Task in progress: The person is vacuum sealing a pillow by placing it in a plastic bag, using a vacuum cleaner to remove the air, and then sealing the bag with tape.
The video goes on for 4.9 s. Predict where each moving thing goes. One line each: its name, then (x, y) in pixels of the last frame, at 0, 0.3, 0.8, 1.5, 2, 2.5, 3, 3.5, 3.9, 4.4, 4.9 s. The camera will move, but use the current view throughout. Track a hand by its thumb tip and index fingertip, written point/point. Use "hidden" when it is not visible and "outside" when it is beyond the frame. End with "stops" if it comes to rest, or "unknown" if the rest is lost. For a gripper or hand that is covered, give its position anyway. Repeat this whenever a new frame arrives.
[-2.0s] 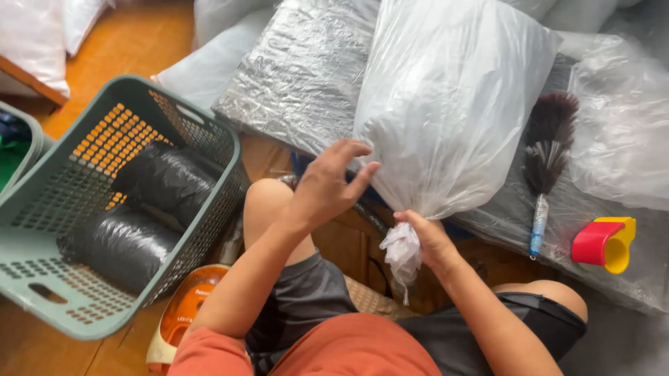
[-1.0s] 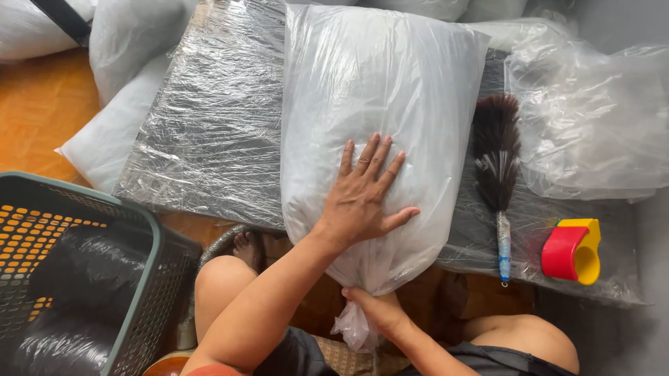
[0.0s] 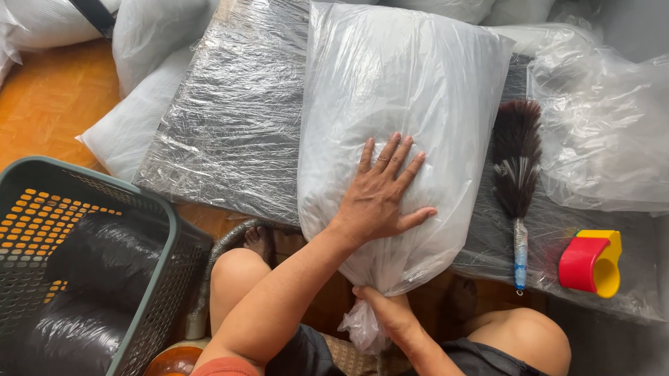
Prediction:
left hand: (433, 211)/(420, 152) (434, 212)/(421, 154) (432, 212)/(419, 154) (433, 211)/(419, 154) (445, 225)/(440, 166) (445, 227)/(440, 170) (441, 229)/(437, 174) stops
right hand: (363, 292)/(365, 269) (364, 294)/(366, 272) (363, 294)/(358, 274) (363, 293)/(359, 283) (361, 294)/(366, 269) (360, 296)/(362, 276) (360, 295)/(364, 277) (359, 293)/(361, 276) (359, 293)/(360, 274) (360, 293)/(364, 268) (359, 294)/(361, 273)

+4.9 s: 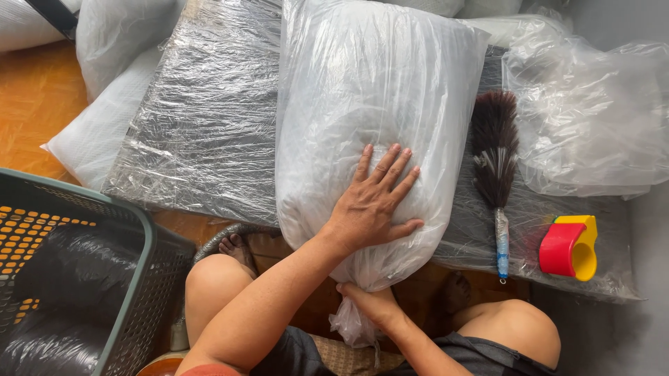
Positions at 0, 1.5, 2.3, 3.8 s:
left hand: (420, 221)/(415, 169) (432, 241)/(433, 176) (424, 228)/(430, 171) (381, 194)/(368, 143)
right hand: (346, 288)/(347, 267) (341, 288)/(343, 272) (326, 274)/(340, 244) (352, 284)/(355, 274)

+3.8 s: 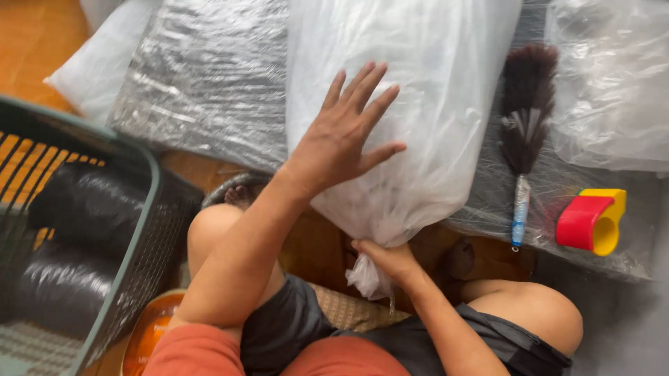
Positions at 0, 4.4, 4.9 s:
white pillow in a clear plastic bag: (395, 99) (382, 106) (382, 106)
left hand: (404, 146)/(396, 86) (109, 313)/(94, 329) (423, 199)/(400, 118)
right hand: (361, 244)/(364, 235) (349, 256)/(350, 238) (349, 259)/(353, 240)

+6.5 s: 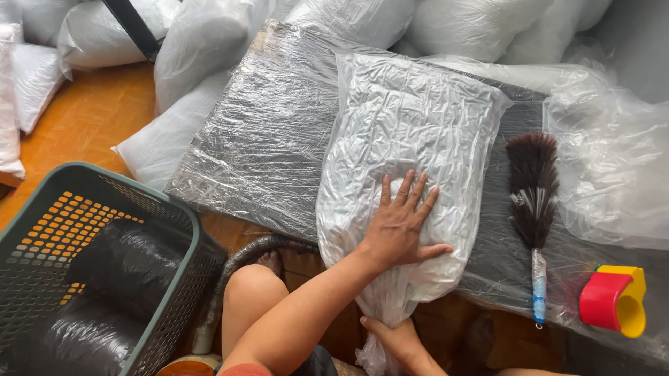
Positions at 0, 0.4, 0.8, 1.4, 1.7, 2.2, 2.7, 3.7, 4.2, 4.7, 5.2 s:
white pillow in a clear plastic bag: (408, 175) (409, 179) (409, 179) (408, 179) (408, 179) (407, 180) (409, 184) (408, 187) stops
left hand: (451, 252)/(434, 189) (450, 252)/(434, 191) (449, 252)/(433, 191) (447, 252)/(431, 191) (443, 247)/(424, 185) (437, 243)/(415, 185) (433, 234)/(409, 178) (422, 226)/(388, 174) stops
right hand: (370, 323)/(378, 301) (368, 322)/(379, 299) (368, 322)/(377, 303) (366, 322)/(374, 307) (366, 322)/(373, 304) (366, 325)/(372, 308) (365, 324)/(370, 311) stops

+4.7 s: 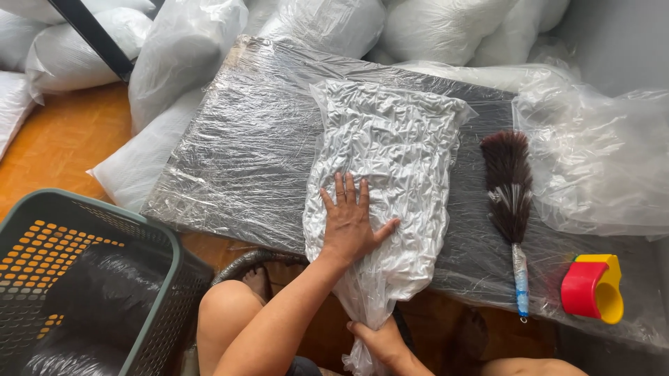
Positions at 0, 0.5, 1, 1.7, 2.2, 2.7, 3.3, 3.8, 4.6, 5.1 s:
left hand: (398, 223)/(362, 179) (397, 222)/(362, 177) (397, 219)/(362, 176) (427, 265)/(414, 209) (428, 277)/(422, 220) (427, 274)/(419, 219) (427, 274)/(419, 218) (426, 275)/(420, 220) (427, 273)/(419, 220) (404, 239)/(385, 190)
right hand: (356, 327)/(361, 308) (355, 325)/(358, 309) (354, 322)/(358, 306) (359, 323)/(364, 297) (355, 325)/(363, 300) (352, 319)/(362, 294) (354, 319)/(362, 296) (350, 320)/(354, 300) (355, 324)/(365, 299) (355, 323)/(362, 305)

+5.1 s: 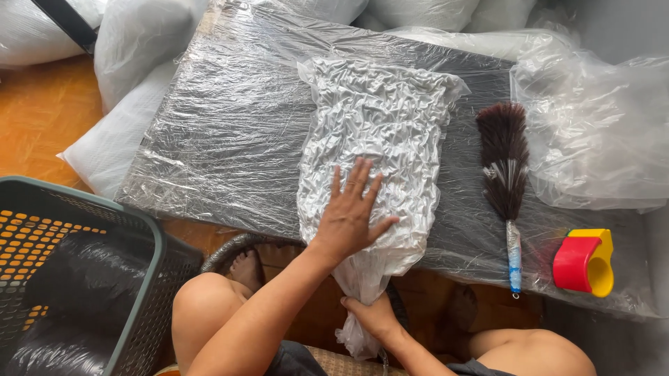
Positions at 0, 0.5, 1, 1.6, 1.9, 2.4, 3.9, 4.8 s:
white pillow in a clear plastic bag: (372, 167) (377, 165) (371, 168) (378, 166) (380, 167) (377, 178) (372, 186) (369, 194)
left hand: (396, 217)/(374, 167) (352, 193)/(326, 160) (344, 185)/(294, 161) (347, 185)/(315, 171) (356, 179)/(314, 149) (406, 82)/(386, 65) (390, 133)/(393, 110) (452, 141)/(414, 115)
right hand: (349, 302)/(356, 284) (350, 304)/(350, 291) (354, 301)/(353, 285) (362, 297)/(361, 285) (360, 297)/(361, 284) (346, 320)/(355, 291) (352, 316)/(354, 298) (352, 311)/(353, 295)

